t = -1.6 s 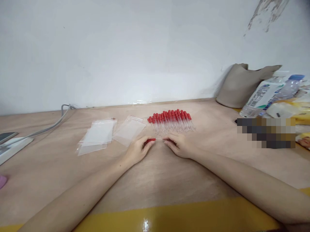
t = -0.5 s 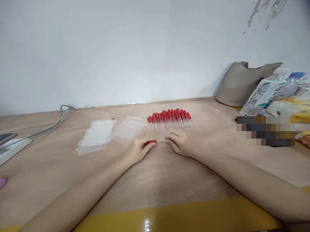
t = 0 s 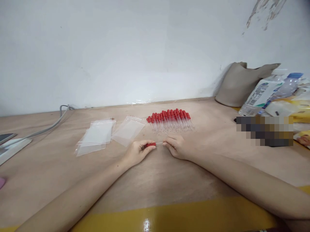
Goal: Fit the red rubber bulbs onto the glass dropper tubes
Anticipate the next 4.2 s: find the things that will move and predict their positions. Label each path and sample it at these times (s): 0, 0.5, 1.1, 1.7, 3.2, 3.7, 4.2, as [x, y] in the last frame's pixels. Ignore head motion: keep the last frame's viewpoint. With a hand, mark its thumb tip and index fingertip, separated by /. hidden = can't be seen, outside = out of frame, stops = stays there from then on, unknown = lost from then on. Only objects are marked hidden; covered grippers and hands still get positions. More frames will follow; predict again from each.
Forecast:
glass dropper with red bulb: [157, 144] [157, 143] [151, 123] stops
clear zip bag: [131, 130] [131, 130] [131, 128] [131, 127] [157, 151] [159, 150] [159, 149]
left hand: [155, 147]/[156, 144] [154, 146]/[155, 141] [134, 134]/[129, 128] [129, 132]/[131, 133] [145, 159]/[152, 148] [146, 156]/[156, 148] [146, 156]/[154, 147]
right hand: [165, 144]/[163, 146] [162, 143]/[163, 146] [154, 120]/[156, 124] [151, 128]/[153, 131] [176, 154]/[173, 151] [169, 110]/[168, 110] [179, 101]/[180, 103]

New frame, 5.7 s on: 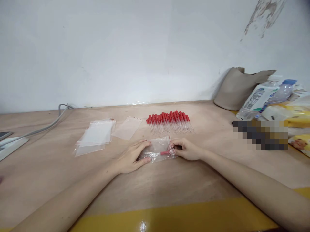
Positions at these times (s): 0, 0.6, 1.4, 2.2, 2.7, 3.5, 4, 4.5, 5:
glass dropper with red bulb: hidden hidden [173, 114] [172, 143] [163, 150] [160, 152] stops
glass dropper with red bulb: hidden hidden hidden hidden hidden [181, 117] [183, 120] [172, 141] [162, 146]
left hand: [149, 159]/[153, 145] [150, 159]/[148, 156] [145, 159]/[150, 153] [147, 160]/[154, 145] [150, 160]/[158, 146] [149, 160]/[157, 148] [149, 160]/[157, 149] [150, 160]/[157, 145] [150, 159]/[157, 145]
right hand: [169, 153]/[171, 154] [172, 147]/[170, 148] [171, 110]/[170, 110] [180, 140]/[181, 138] [173, 147]/[171, 147] [176, 111]/[178, 110] [186, 107]/[187, 109] [179, 136]/[181, 136] [170, 145]/[172, 143]

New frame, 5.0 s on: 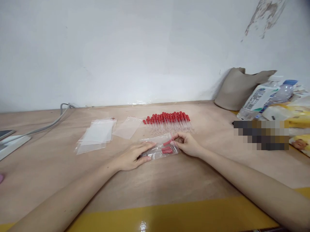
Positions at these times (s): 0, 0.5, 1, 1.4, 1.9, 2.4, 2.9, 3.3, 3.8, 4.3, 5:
glass dropper with red bulb: hidden hidden hidden hidden hidden [176, 115] [185, 131] [178, 136] [173, 139] [162, 145] [158, 146]
left hand: [151, 158]/[158, 144] [150, 159]/[159, 148] [149, 159]/[159, 150] stops
right hand: [170, 144]/[172, 142] [175, 133]/[176, 135] [175, 139]/[175, 136] [171, 145]/[170, 147] [179, 119]/[179, 119] [174, 110]/[174, 111] [191, 120]/[192, 123] [184, 127]/[186, 131] [177, 142]/[175, 138] [170, 140]/[171, 140] [181, 115]/[182, 115]

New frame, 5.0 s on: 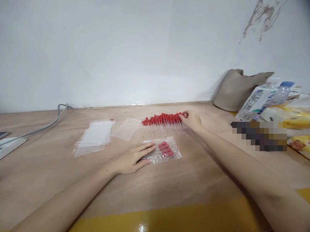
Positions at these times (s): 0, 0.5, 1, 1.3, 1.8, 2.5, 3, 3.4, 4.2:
clear zip bag: [162, 150] [162, 150] [162, 150] [161, 150] [162, 150] [162, 150] [161, 151] [161, 152] [149, 156]
glass dropper with red bulb: [184, 119] [183, 116] [184, 131] [177, 135] [175, 138] [163, 143] [160, 146] [160, 146] hidden
left hand: [149, 161]/[157, 147] [149, 162]/[157, 148] [149, 162]/[158, 148] [150, 162]/[158, 148] [149, 162]/[157, 148] [150, 162]/[158, 148] [149, 162]/[158, 149] [146, 153]/[154, 144] [125, 131]/[125, 135]
right hand: [181, 116]/[182, 116] [181, 108]/[184, 109] [188, 122]/[191, 125] [183, 127]/[186, 129] [181, 133]/[184, 132] [170, 140]/[171, 140] [175, 142]/[170, 143] [175, 147]/[169, 148] [162, 167]/[149, 160]

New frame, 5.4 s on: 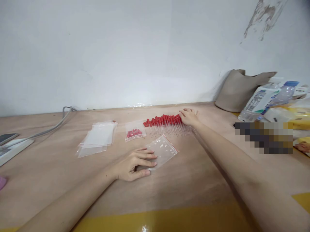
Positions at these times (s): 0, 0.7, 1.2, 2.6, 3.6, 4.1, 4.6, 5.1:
glass dropper with red bulb: [184, 119] [190, 123] [187, 123] [166, 154] [164, 157] [163, 160] stops
glass dropper with red bulb: hidden [187, 137] [187, 137] [187, 137] [187, 137] [186, 136] [188, 135] [176, 146]
left hand: [149, 173]/[159, 165] [148, 167]/[158, 158] [148, 166]/[158, 158] [150, 163]/[158, 150] [151, 163]/[155, 158] [151, 163]/[159, 158] [151, 164]/[159, 154] [151, 164]/[159, 149]
right hand: [180, 114]/[179, 113] [191, 112]/[191, 114] [194, 114]/[193, 117] [175, 154]/[175, 155] [171, 151]/[176, 151] [183, 137]/[187, 132] [186, 134]/[190, 121] [181, 142]/[180, 141]

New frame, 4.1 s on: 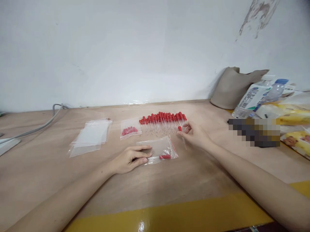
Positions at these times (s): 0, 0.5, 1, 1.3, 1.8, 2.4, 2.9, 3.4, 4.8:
glass dropper with red bulb: [182, 133] [184, 132] [171, 143] [171, 148] [160, 152] [157, 153] stops
glass dropper with red bulb: hidden hidden hidden hidden hidden hidden [182, 119] hidden [156, 148]
left hand: [146, 160]/[154, 155] [146, 162]/[155, 152] [146, 162]/[154, 146] [147, 162]/[154, 146] [147, 162]/[154, 147] [146, 162]/[155, 151] [146, 163]/[155, 152] [146, 162]/[155, 151] [147, 161]/[154, 145]
right hand: [178, 134]/[182, 129] [181, 131]/[185, 119] [176, 139]/[176, 138] [175, 153]/[172, 150] [168, 149]/[172, 152] [179, 129]/[179, 129] [179, 113]/[180, 113] unknown

